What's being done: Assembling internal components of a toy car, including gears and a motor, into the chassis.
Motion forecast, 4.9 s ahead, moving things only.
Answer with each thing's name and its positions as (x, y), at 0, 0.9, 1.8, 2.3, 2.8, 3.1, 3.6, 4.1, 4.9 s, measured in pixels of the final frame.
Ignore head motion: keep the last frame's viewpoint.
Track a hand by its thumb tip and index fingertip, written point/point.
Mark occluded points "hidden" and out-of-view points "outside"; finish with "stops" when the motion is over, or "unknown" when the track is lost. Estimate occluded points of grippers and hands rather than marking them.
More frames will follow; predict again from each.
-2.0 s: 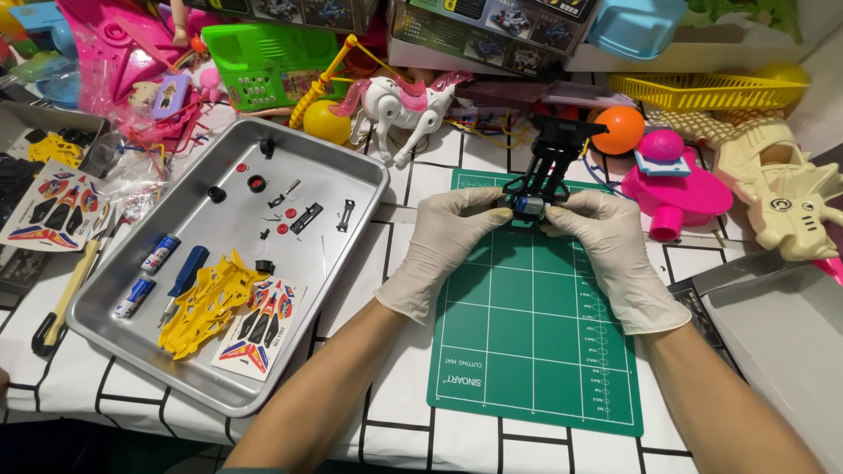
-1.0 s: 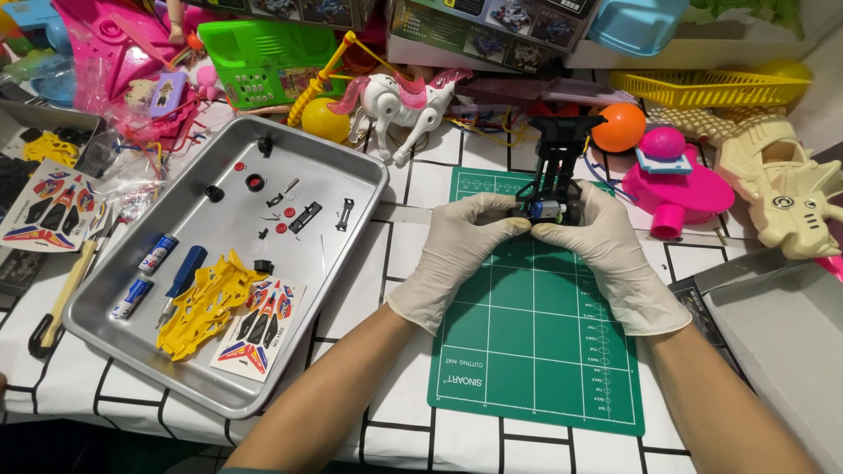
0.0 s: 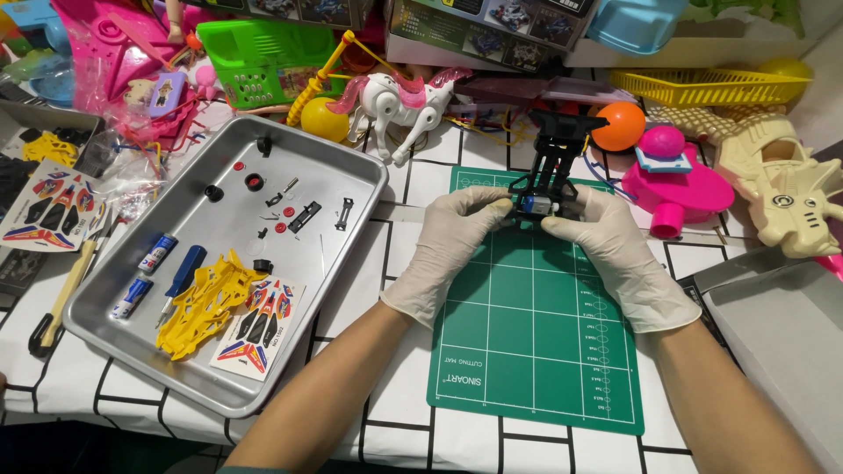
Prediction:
black toy car chassis with motor: (552, 171) (542, 170) (540, 173) stops
right hand: (530, 222)/(535, 191) (543, 217)/(541, 186) (539, 215)/(540, 191) (538, 219)/(540, 194) (539, 216)/(543, 193) (547, 212)/(548, 186) stops

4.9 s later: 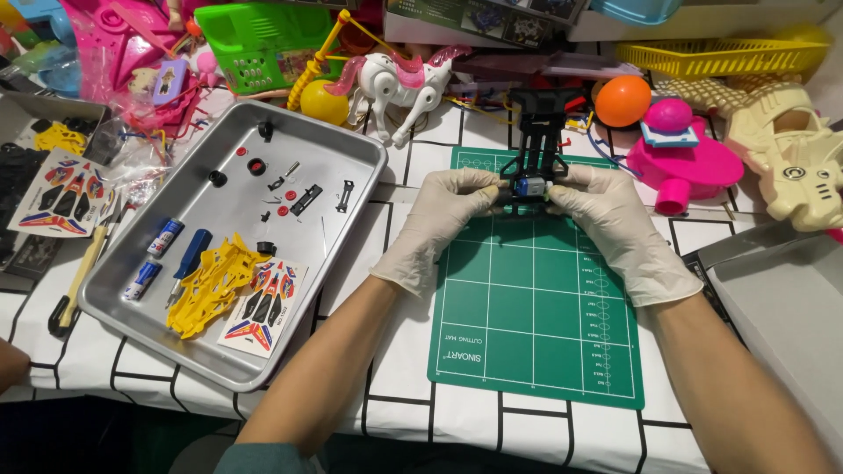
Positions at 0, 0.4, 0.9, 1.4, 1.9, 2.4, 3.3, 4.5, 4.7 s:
left hand: (501, 188)/(505, 180) (502, 195)/(504, 188) (507, 198)/(509, 190) (510, 195)/(504, 170) (515, 199)/(509, 175) (509, 194)/(508, 177) (508, 197)/(501, 175) (509, 205)/(507, 185) (506, 190)/(509, 176)

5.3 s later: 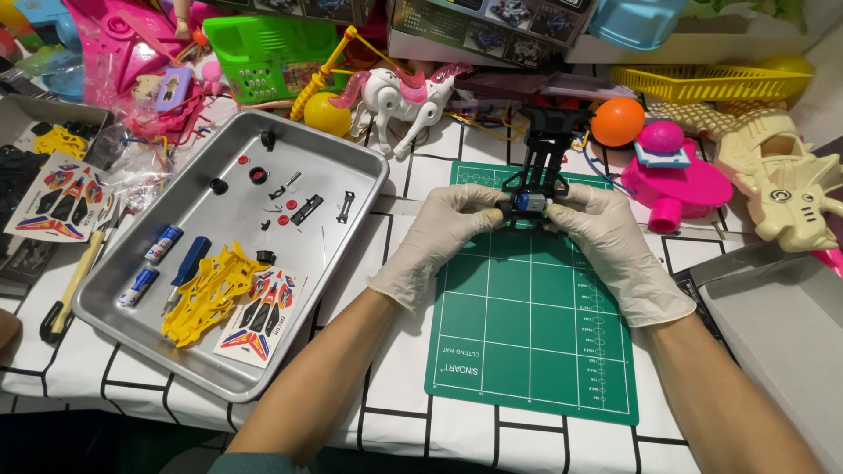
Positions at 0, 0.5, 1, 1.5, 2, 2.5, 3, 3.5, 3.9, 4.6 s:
left hand: (510, 215)/(509, 196) (504, 209)/(503, 194) (507, 216)/(505, 197) (513, 214)/(507, 193) (512, 215)/(503, 189) (503, 218)/(498, 201) (505, 218)/(505, 198) (498, 212)/(500, 201) (510, 210)/(506, 190) (497, 188)/(498, 183)
right hand: (541, 207)/(542, 189) (537, 203)/(540, 184) (534, 210)/(536, 191) (539, 207)/(538, 190) (550, 199)/(544, 186) (540, 210)/(535, 192) (548, 199)/(537, 185) (547, 201)/(536, 187) (562, 184)/(547, 177) (543, 206)/(543, 190)

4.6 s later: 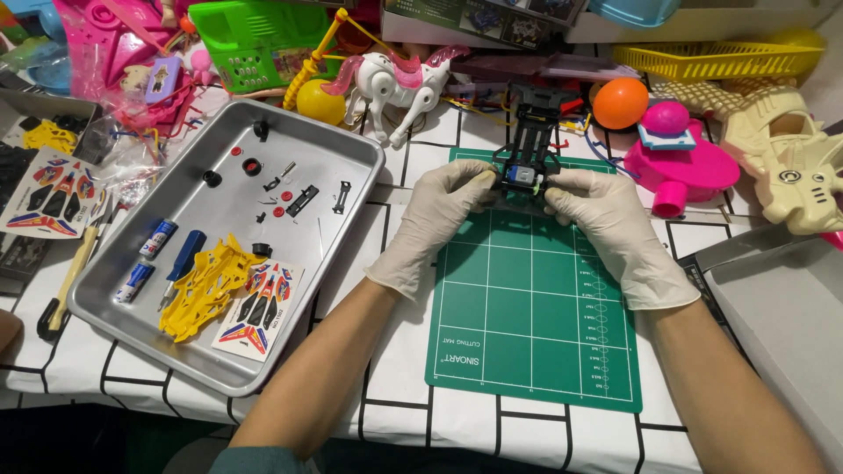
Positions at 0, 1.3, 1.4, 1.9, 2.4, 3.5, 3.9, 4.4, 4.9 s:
black toy car chassis with motor: (529, 149) (522, 162) (521, 164) (518, 171) (520, 165) (519, 152) (508, 158) (533, 173) (532, 172)
left hand: (496, 175)/(497, 170) (499, 190)/(495, 174) (498, 192)/(493, 175) (496, 214)/(491, 191) (499, 203)/(493, 180) (509, 185)/(474, 146) (506, 191)/(496, 166) (527, 214)/(517, 184) (531, 212)/(518, 184)
right hand: (544, 193)/(543, 176) (553, 178)/(543, 180) (555, 181)/(541, 182) (549, 196)/(542, 186) (539, 203)/(537, 185) (535, 200)/(539, 176) (528, 199)/(532, 171) (520, 192)/(528, 180) (521, 194)/(526, 188)

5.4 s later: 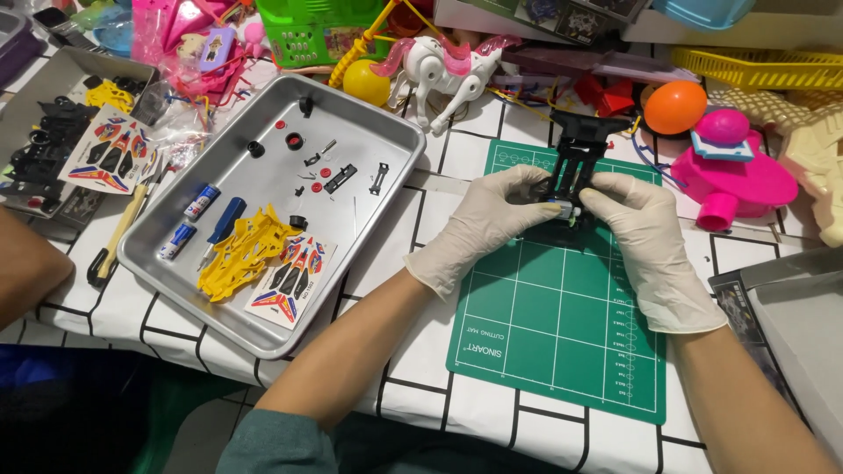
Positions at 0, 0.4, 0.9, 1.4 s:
black toy car chassis with motor: (570, 178) (572, 182) (574, 193) (566, 195)
left hand: (569, 213)/(558, 180) (551, 204)/(549, 179) (547, 207)/(544, 170) (303, 183)/(300, 166)

